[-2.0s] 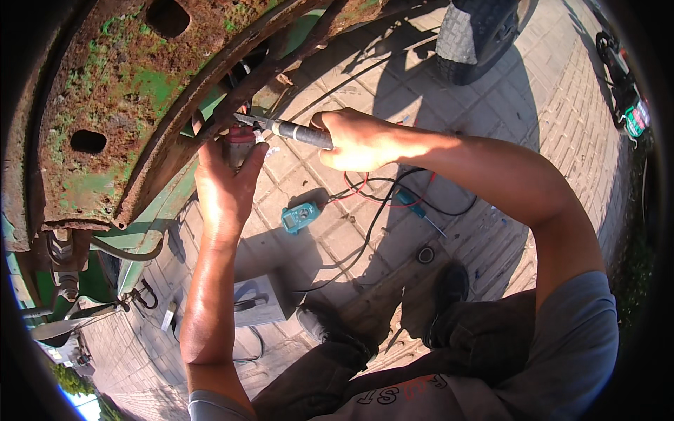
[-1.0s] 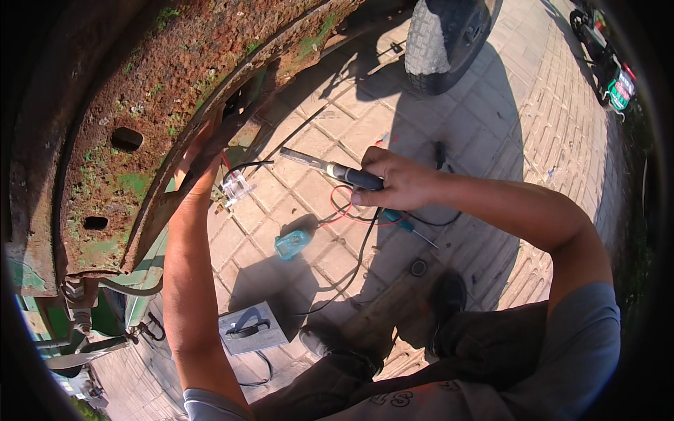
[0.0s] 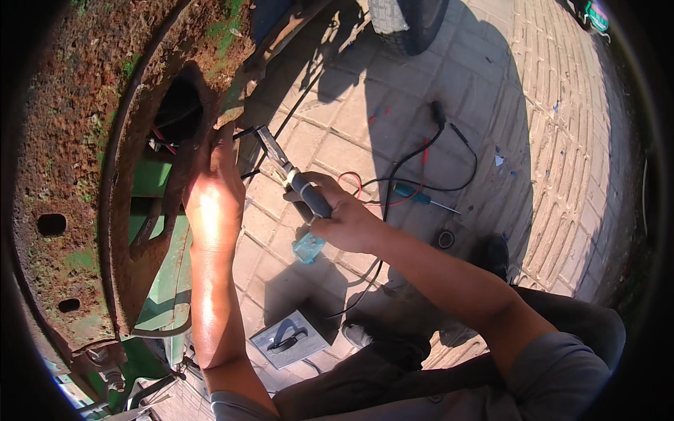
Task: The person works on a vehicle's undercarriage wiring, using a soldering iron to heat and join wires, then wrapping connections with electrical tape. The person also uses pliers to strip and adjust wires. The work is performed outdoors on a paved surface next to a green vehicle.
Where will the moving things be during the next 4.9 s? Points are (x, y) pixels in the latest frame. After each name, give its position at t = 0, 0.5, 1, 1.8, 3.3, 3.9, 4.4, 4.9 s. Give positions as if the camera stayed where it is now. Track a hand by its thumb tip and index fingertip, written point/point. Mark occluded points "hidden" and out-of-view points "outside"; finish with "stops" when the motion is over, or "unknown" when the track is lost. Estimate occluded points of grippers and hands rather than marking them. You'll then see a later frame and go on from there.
pliers with gray-black handles: (298, 183) (268, 186) (272, 179) (282, 174) (292, 195) (295, 164) (281, 174) (282, 168)
black cable with bare copper end: (242, 134) (226, 158) (230, 156) (228, 155) (239, 153) (249, 145) (236, 140) (233, 145)
left hand: (227, 148)/(228, 134) (227, 165)/(222, 156) (232, 161)/(226, 156) (238, 164)/(238, 158) (243, 161)/(239, 157) (275, 168)/(247, 152) (238, 141)/(233, 154) (251, 145)/(233, 150)
right hand: (313, 224)/(292, 195) (288, 227)/(268, 195) (300, 216)/(276, 185) (300, 203)/(281, 177) (306, 243)/(290, 239) (320, 192)/(320, 181) (307, 214)/(300, 207) (310, 208)/(303, 200)

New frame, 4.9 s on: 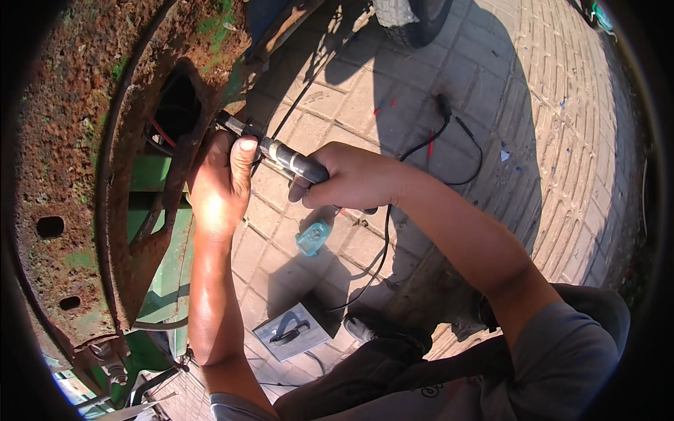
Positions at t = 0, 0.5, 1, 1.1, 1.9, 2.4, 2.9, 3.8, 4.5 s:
pliers with gray-black handles: (286, 160) (287, 164) (290, 157) (291, 147) (290, 166) (297, 157) (299, 170) (331, 169) (309, 203)
clear plastic connector with red and black leads: hidden hidden hidden hidden hidden hidden hidden (249, 193) (238, 183)
black cable with bare copper end: (236, 137) (235, 144) (235, 151) (235, 151) (235, 155) (245, 155) (239, 161) (255, 189) (224, 162)
left hand: (254, 137)/(237, 143) (229, 136)/(232, 152) (255, 145)/(245, 149) (274, 147)/(246, 147) (274, 154)/(253, 154) (277, 155)/(247, 153) (272, 164)/(250, 172) (264, 174)/(232, 138) (246, 185)/(240, 175)
right hand: (314, 201)/(307, 193) (315, 210)/(304, 205) (310, 195)/(304, 192) (312, 187)/(314, 179) (304, 205)/(309, 199) (330, 188)/(328, 181) (322, 213)/(307, 209) (325, 200)/(319, 194) (326, 232)/(317, 223)

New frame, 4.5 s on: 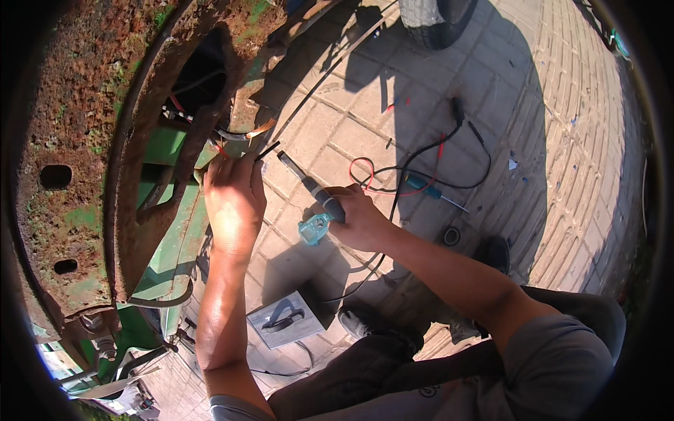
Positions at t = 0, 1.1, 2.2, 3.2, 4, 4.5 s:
pliers with gray-black handles: (316, 191) (304, 183) (304, 185) (312, 183) (371, 183) (420, 185)
clear plastic connector with red and black leads: (249, 164) (257, 175) (257, 172) (267, 176) (264, 178) (271, 180)
left hand: (256, 166)/(251, 157) (271, 174)/(269, 165) (271, 167)/(268, 163) (300, 177)/(276, 171) (264, 170)/(269, 160) (265, 175)/(264, 158)
right hand: (330, 221)/(322, 212) (324, 225)/(313, 217) (320, 225)/(303, 210) (331, 224)/(319, 221) (376, 182)/(369, 175) outside

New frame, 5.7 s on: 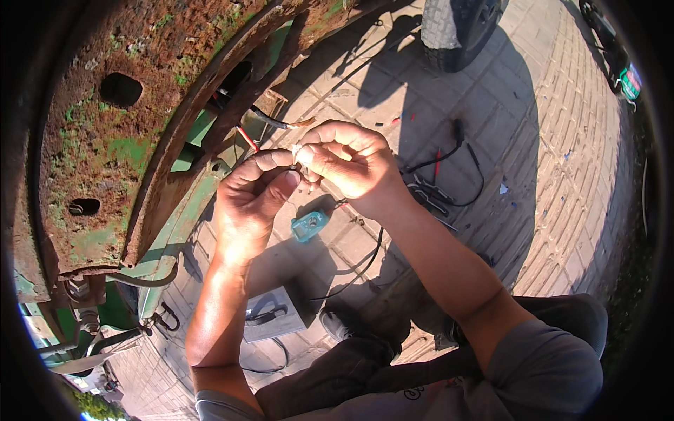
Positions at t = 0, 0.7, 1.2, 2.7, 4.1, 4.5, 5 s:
clear plastic connector with red and black leads: (292, 173) (289, 172) (292, 166) (289, 190) stops
black cable with bare copper end: (278, 124) (278, 124) (278, 124) (271, 149) (268, 151) stops
left hand: (294, 179)/(294, 158) (289, 180)/(287, 160) (280, 158)/(284, 151) (283, 165)/(285, 151) (288, 172)/(290, 165) (282, 173)/(285, 166) (289, 172)/(281, 160)
right hand: (305, 152)/(300, 153) (308, 158)/(301, 159) (305, 154)/(302, 157) (306, 159)/(309, 148) (295, 173)/(293, 156) (296, 156)/(297, 148) (295, 163)/(299, 157)

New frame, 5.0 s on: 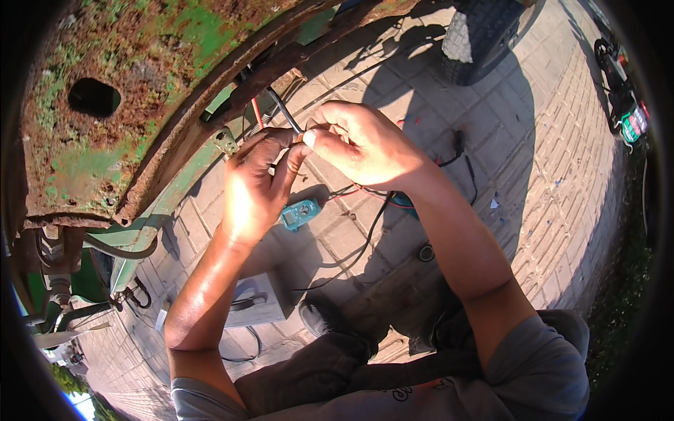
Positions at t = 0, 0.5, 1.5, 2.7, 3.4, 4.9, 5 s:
clear plastic connector with red and black leads: (296, 171) (296, 171) (272, 141) (318, 144) (313, 140) (300, 141) (300, 141)
black cable with bare copper end: (290, 118) (294, 121) (294, 116) (282, 119) (284, 109) (277, 108) (276, 108)
left hand: (304, 150)/(297, 136) (290, 144)/(295, 139) (278, 164)/(276, 136) (288, 156)/(298, 142) (274, 145)/(284, 132) (281, 128)/(284, 106) (282, 125)/(287, 103)
right hand: (312, 141)/(315, 137) (316, 139)/(322, 153) (322, 130)/(311, 120) (314, 127)/(298, 126) (312, 107)/(302, 109) (312, 135)/(300, 111) (313, 131)/(299, 111)

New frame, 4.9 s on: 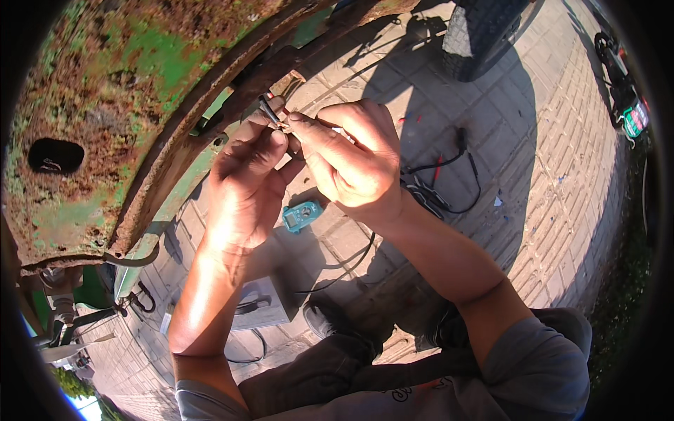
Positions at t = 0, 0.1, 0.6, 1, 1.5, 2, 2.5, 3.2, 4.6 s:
clear plastic connector with red and black leads: (299, 147) (298, 147) (296, 146) (294, 144) (295, 150) (299, 154) (300, 148) (283, 159) (290, 154)
black cable with bare copper end: (273, 116) (272, 115) (275, 116) (276, 114) (281, 126) (289, 126) (293, 125) (285, 131) (295, 129)
left hand: (278, 135)/(280, 111) (279, 132)/(283, 108) (280, 135)/(286, 117) (272, 127)/(278, 119) (273, 129)/(285, 127) (287, 136)/(285, 140) (296, 151)/(290, 147) (288, 152)/(284, 144) (294, 176)/(277, 142)
right hand: (311, 142)/(297, 118) (312, 137)/(297, 118) (307, 142)/(304, 129) (308, 137)/(303, 124) (283, 114)/(291, 141) (297, 141)/(310, 156) (322, 156)/(328, 144) (298, 137)/(310, 171) (320, 154)/(315, 144)

